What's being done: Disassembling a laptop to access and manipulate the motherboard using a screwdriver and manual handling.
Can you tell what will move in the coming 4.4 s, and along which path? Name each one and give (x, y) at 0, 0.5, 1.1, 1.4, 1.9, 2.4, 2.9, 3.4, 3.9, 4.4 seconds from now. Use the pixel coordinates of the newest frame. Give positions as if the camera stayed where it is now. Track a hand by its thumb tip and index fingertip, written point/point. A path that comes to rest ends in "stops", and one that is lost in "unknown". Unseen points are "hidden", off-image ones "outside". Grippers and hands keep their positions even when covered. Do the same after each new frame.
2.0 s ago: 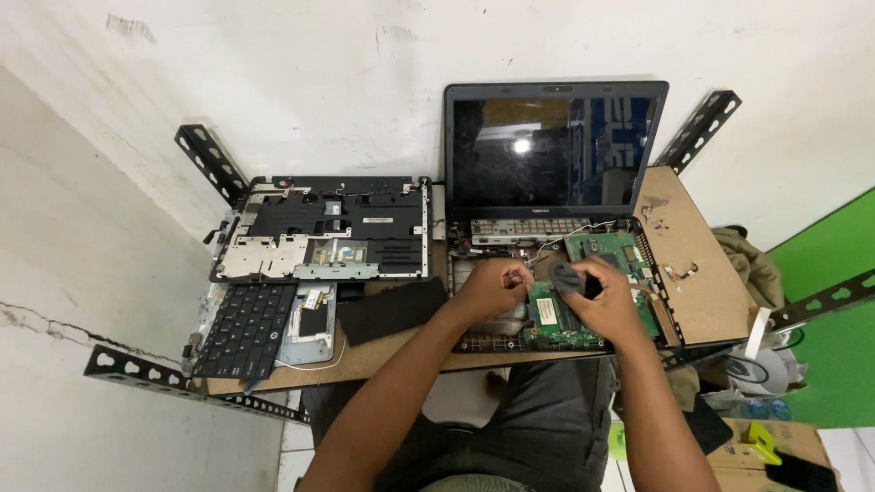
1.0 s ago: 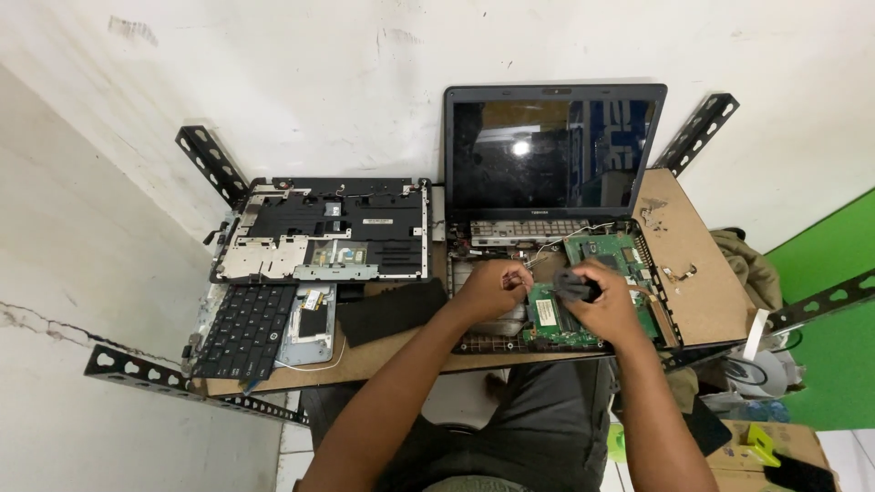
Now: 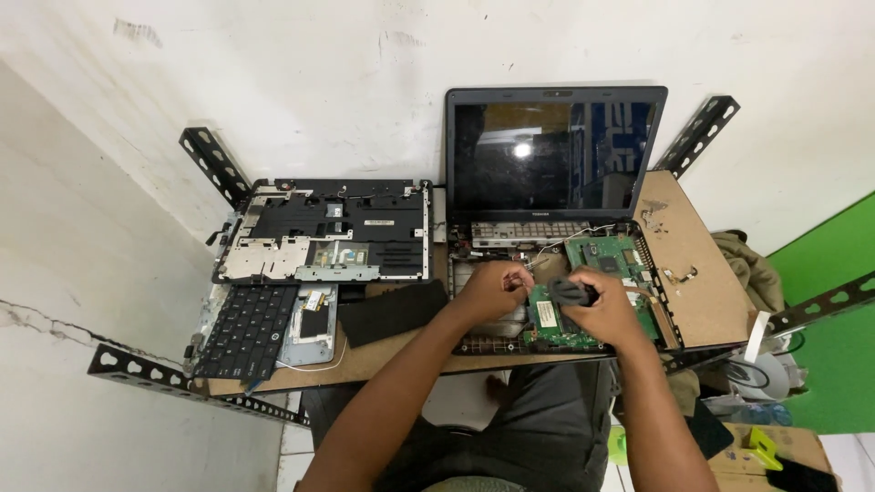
dark grey electric screwdriver: (571, 292) (570, 292) (574, 285) (570, 293) (575, 285) (569, 291) (620, 284) (620, 285) (616, 289) (614, 293)
right hand: (559, 303)/(563, 297) (565, 304)/(566, 300) (566, 293)/(567, 289) (564, 307)/(568, 300) (563, 291)/(564, 287) (554, 285)/(550, 276) (605, 276)/(605, 266) (606, 287)/(607, 277) (599, 294)/(608, 286) (597, 301)/(600, 288)

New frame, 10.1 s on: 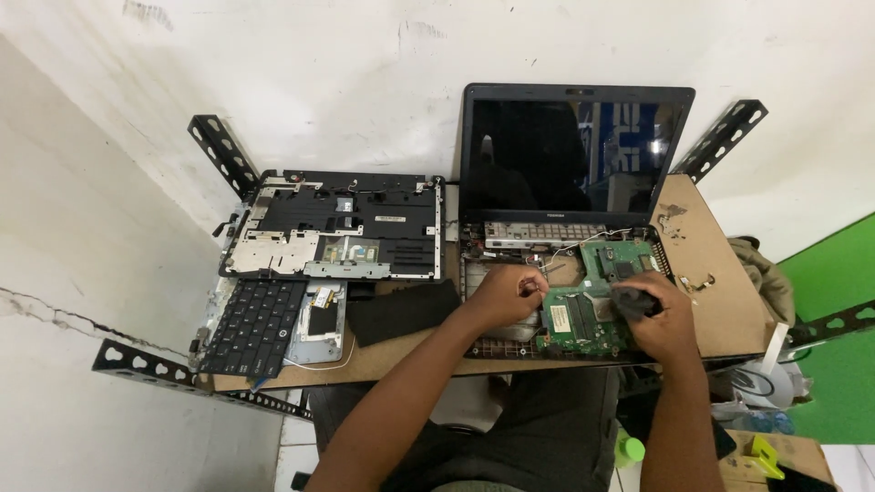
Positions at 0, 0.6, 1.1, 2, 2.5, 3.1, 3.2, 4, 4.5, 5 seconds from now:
dark grey electric screwdriver: (633, 299) (634, 300) (634, 300) (632, 303) (644, 290) (672, 280) (669, 282) (663, 288) stops
right hand: (617, 293)/(613, 288) (615, 296)/(614, 291) (612, 296)/(612, 289) (613, 302)/(612, 292) (622, 298)/(634, 282) (651, 285)/(655, 270) (649, 288)/(654, 274) (641, 295)/(651, 274) (645, 294)/(654, 272) (638, 294)/(655, 270)

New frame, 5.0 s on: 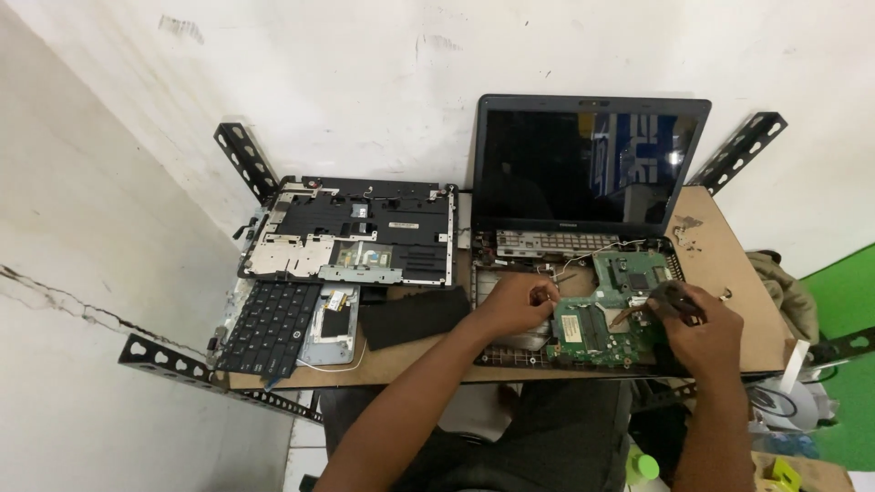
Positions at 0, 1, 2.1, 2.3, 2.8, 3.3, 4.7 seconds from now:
dark grey electric screwdriver: (674, 299) (693, 294) (676, 297) (669, 303) (667, 306) (665, 307) (670, 301)
right hand: (652, 306)/(670, 282) (680, 297)/(693, 281) (653, 302)/(670, 286) (645, 310)/(660, 291) (643, 313)/(659, 290) (642, 314)/(652, 297) (656, 308)/(662, 293)

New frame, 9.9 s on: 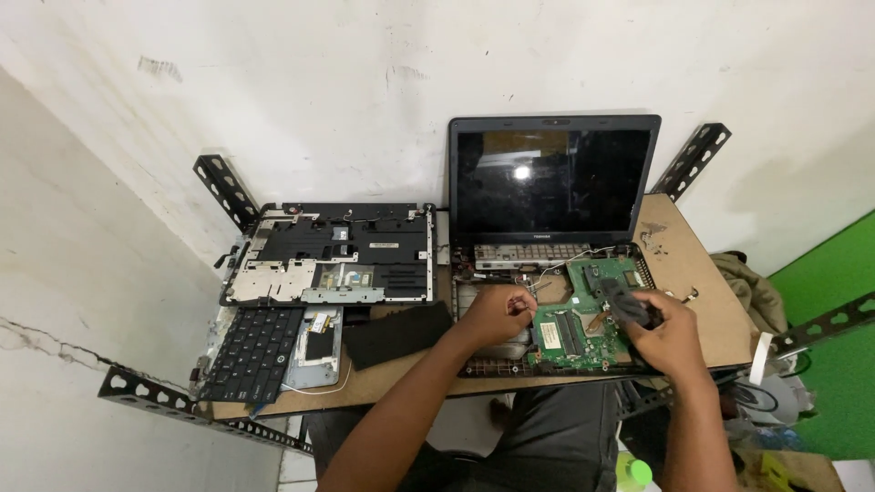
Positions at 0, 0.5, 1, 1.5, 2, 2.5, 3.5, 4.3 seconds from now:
dark grey electric screwdriver: (629, 307) (643, 283) (628, 292) (632, 290) (631, 292) (631, 290) (649, 275) (641, 277)
right hand: (623, 318)/(624, 298) (640, 292)/(640, 271) (630, 303)/(617, 275) (639, 295)/(628, 272) (639, 294)/(627, 275) (643, 294)/(630, 271) (656, 286)/(657, 262) (646, 289)/(646, 264)

